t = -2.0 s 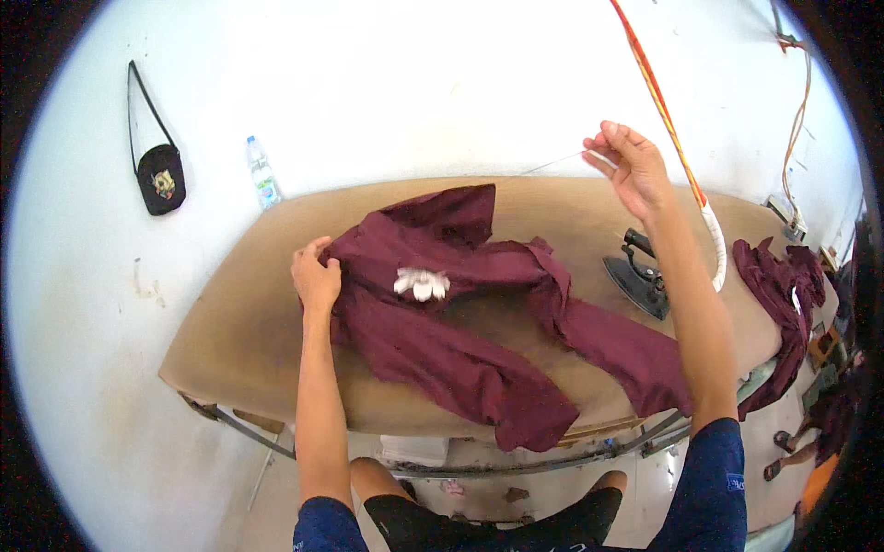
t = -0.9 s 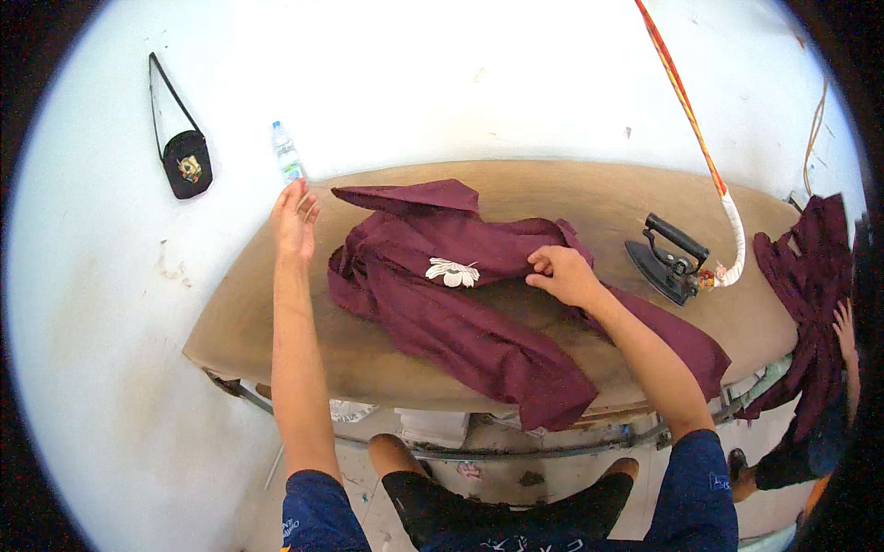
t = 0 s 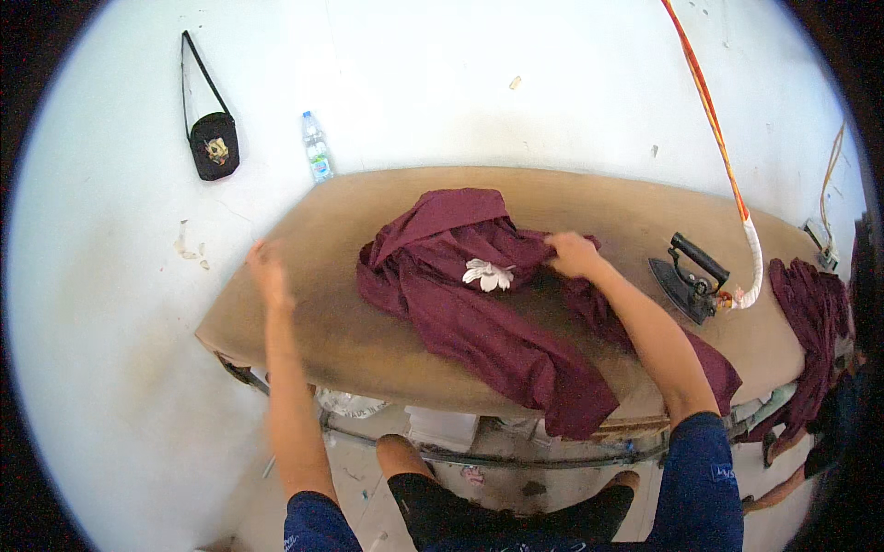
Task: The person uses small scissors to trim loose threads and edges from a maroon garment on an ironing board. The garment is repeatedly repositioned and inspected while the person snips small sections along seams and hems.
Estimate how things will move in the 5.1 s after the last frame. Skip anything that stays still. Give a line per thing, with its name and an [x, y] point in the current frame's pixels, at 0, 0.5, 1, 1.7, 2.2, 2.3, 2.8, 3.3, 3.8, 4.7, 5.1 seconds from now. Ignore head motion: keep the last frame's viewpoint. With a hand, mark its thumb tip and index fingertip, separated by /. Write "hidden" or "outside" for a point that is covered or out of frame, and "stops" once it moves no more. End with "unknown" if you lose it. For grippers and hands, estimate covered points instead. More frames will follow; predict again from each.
maroon garment with white flower: [483, 297] [538, 222] [525, 289] [532, 292] [536, 284] [527, 288] [512, 291] [515, 290] [512, 298] [549, 287] [503, 349]
small red thread snips: hidden hidden hidden hidden hidden hidden hidden [759, 334] [759, 334] [587, 343] [596, 392]
left hand: [284, 248]/[276, 242] [370, 175]/[386, 159] [432, 238]/[419, 197] [430, 267]/[415, 248] [527, 304]/[530, 293] [503, 295]/[504, 287] [428, 283]/[433, 274] [409, 278]/[417, 262] [444, 330]/[442, 323] [519, 351]/[518, 332] [306, 385]/[323, 354]
right hand: [551, 261]/[546, 240] [608, 122]/[601, 123] [575, 239]/[578, 210] [583, 286]/[589, 270] [592, 278]/[597, 269] [592, 278]/[597, 271] [594, 282]/[600, 278] [595, 285]/[601, 280] [776, 322]/[785, 311] [570, 344]/[570, 327] [595, 363]/[599, 348]

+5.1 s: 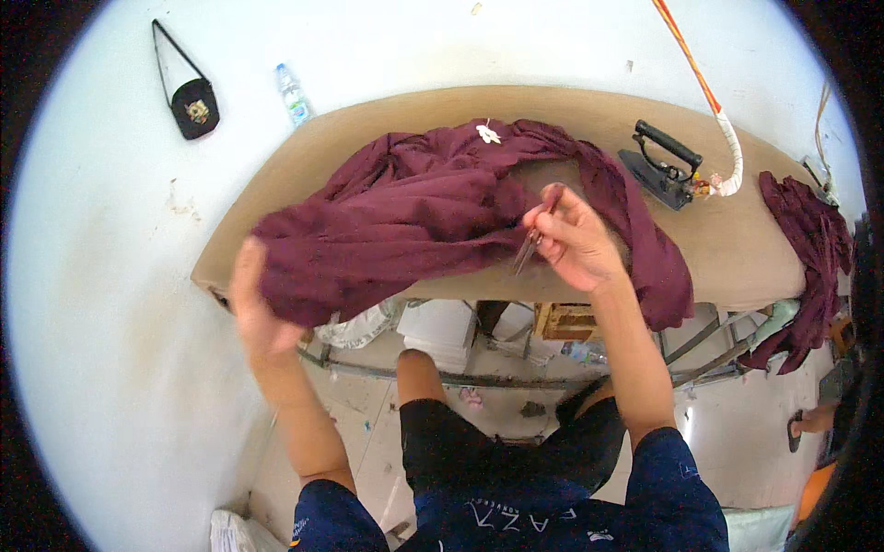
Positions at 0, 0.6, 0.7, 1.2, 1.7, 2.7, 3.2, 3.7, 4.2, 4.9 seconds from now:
maroon garment with white flower: [442, 207] [398, 317] [411, 304] [409, 266] [443, 399] [429, 427] [421, 452] [402, 434] [459, 398] [454, 399]
small red thread snips: [536, 235] [477, 286] [508, 305] [509, 248] [595, 353] [674, 476] [429, 388] [474, 450] [501, 362] [486, 359]
left hand: [253, 247]/[271, 220] [311, 368]/[312, 359] [349, 405]/[350, 398] [392, 324]/[347, 302] [403, 374]/[406, 370] [242, 431]/[245, 418] [226, 469]/[234, 457] [213, 406]/[203, 404] [454, 381]/[424, 348] [465, 389]/[453, 372]
right hand: [542, 217]/[546, 203] [487, 290]/[480, 276] [510, 291]/[500, 271] [504, 264]/[501, 246] [571, 495]/[551, 472] [649, 500]/[657, 480] [424, 413]/[424, 392] [469, 464]/[463, 454] [475, 379]/[477, 371] [464, 386]/[472, 356]

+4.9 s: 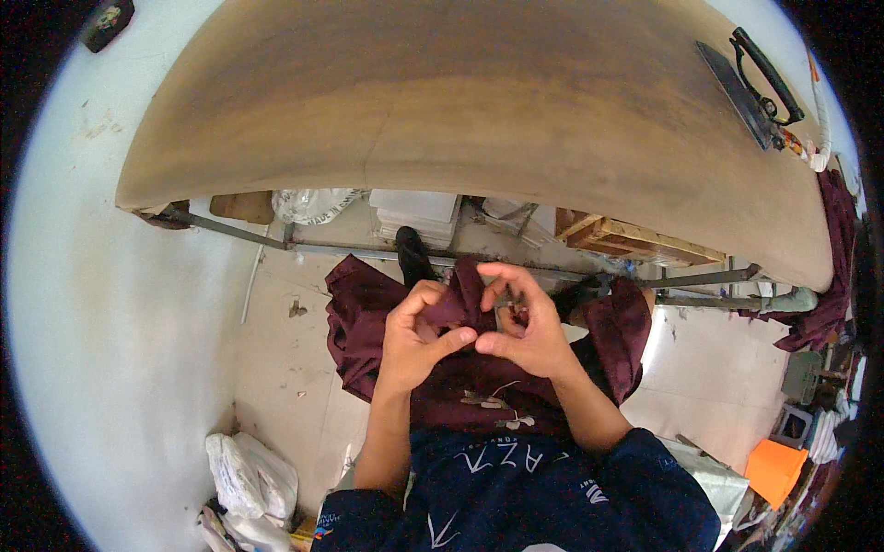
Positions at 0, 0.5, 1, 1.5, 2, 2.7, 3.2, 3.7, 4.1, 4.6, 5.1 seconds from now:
small red thread snips: [515, 309] [544, 289] [530, 316] [544, 296] [528, 306] [515, 308] [511, 311] [519, 302] [516, 310] [512, 309] [506, 332]
left hand: [470, 329]/[454, 304] [408, 342]/[405, 339] [379, 294]/[367, 299] [482, 324]/[448, 311] [441, 304]/[453, 307] [455, 312]/[464, 316] stops
right hand: [471, 328]/[482, 280] [496, 297]/[527, 251] [495, 309]/[507, 306] [500, 292]/[498, 273] [496, 305]/[499, 282] [512, 323]/[493, 300] [512, 325]/[495, 305] [523, 322]/[504, 301] [518, 326]/[498, 306] [517, 325]/[495, 308] [491, 333]/[489, 295]

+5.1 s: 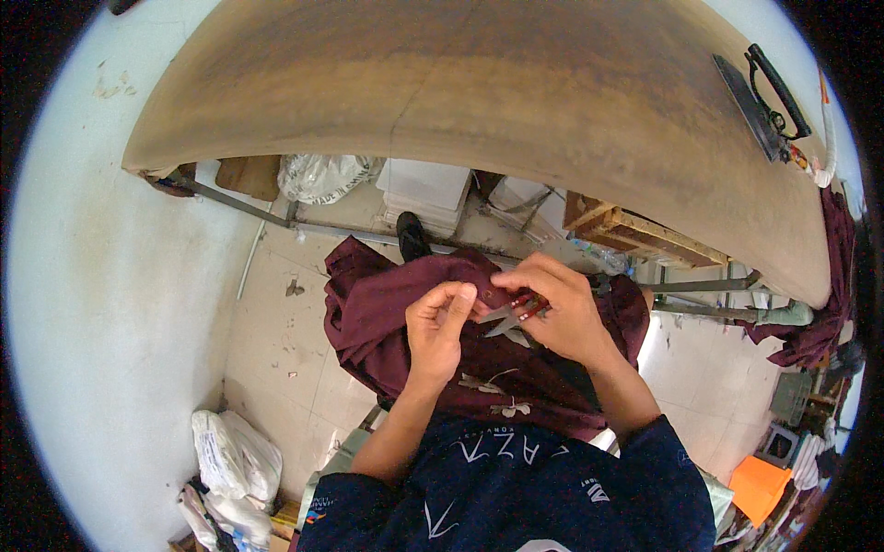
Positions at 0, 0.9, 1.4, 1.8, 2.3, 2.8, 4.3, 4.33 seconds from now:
small red thread snips: [514, 312] [535, 271] [531, 260] [528, 279] [494, 279] [487, 284] [501, 294] [501, 294]
left hand: [465, 289]/[476, 291] [336, 236]/[316, 219] [461, 281]/[467, 284] [459, 280]/[465, 278] [463, 285]/[457, 285] [464, 289]/[457, 286] [459, 300]/[461, 278] [459, 299]/[461, 278]
right hand: [499, 312]/[500, 273] [506, 279]/[506, 278] [502, 271]/[499, 275] [493, 280]/[495, 267] [487, 288]/[488, 260] [485, 290]/[488, 268] [498, 300]/[504, 282] [497, 300]/[503, 283]

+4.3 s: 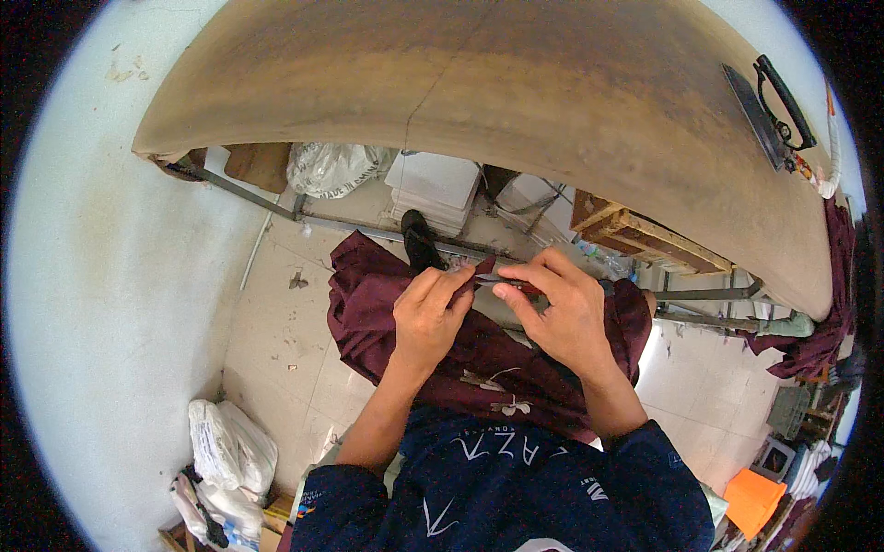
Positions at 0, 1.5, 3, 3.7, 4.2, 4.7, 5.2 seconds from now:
maroon garment with white flower: [477, 352] [464, 325] [432, 322] [458, 335] [462, 334] [460, 336] [458, 341]
small red thread snips: [508, 283] [532, 236] [510, 257] [497, 229] [500, 244] [478, 260] [467, 260]
left hand: [465, 288]/[469, 266] [409, 235]/[405, 202] [375, 272]/[362, 266] [418, 277]/[415, 267] [426, 271]/[417, 266] stops
right hand: [504, 288]/[511, 272] [498, 249]/[495, 239] [461, 265]/[470, 245] [462, 245]/[456, 249] [453, 251]/[453, 248] [458, 270]/[456, 233] [454, 268]/[454, 244]

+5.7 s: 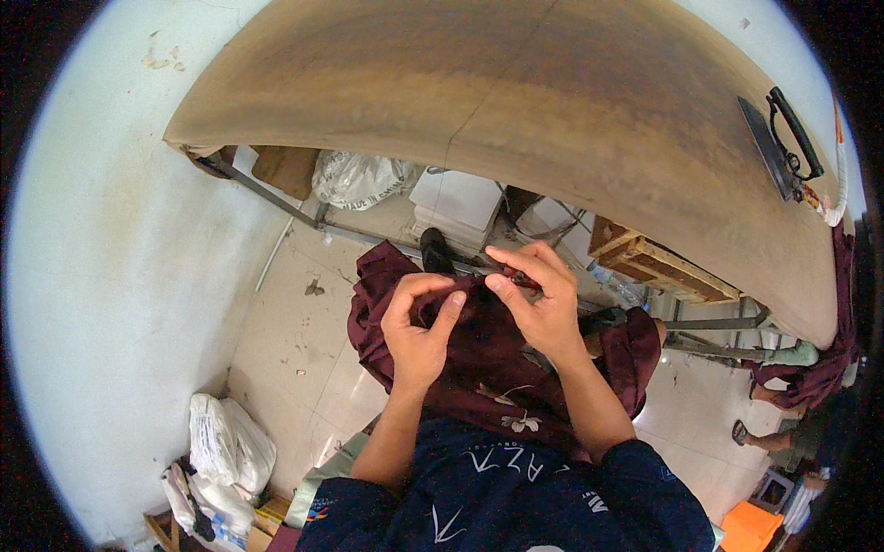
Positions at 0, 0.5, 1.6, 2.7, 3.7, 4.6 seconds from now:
small red thread snips: [508, 272] [487, 292] [486, 329] [533, 232] [499, 306] [503, 308]
left hand: [455, 294]/[448, 282] [434, 306]/[440, 308] [445, 310]/[432, 331] [447, 327]/[445, 329] stops
right hand: [489, 281]/[493, 254] [474, 305]/[474, 276] [471, 316]/[457, 298] [513, 229]/[515, 216] [492, 310]/[482, 295] [496, 311]/[496, 298]

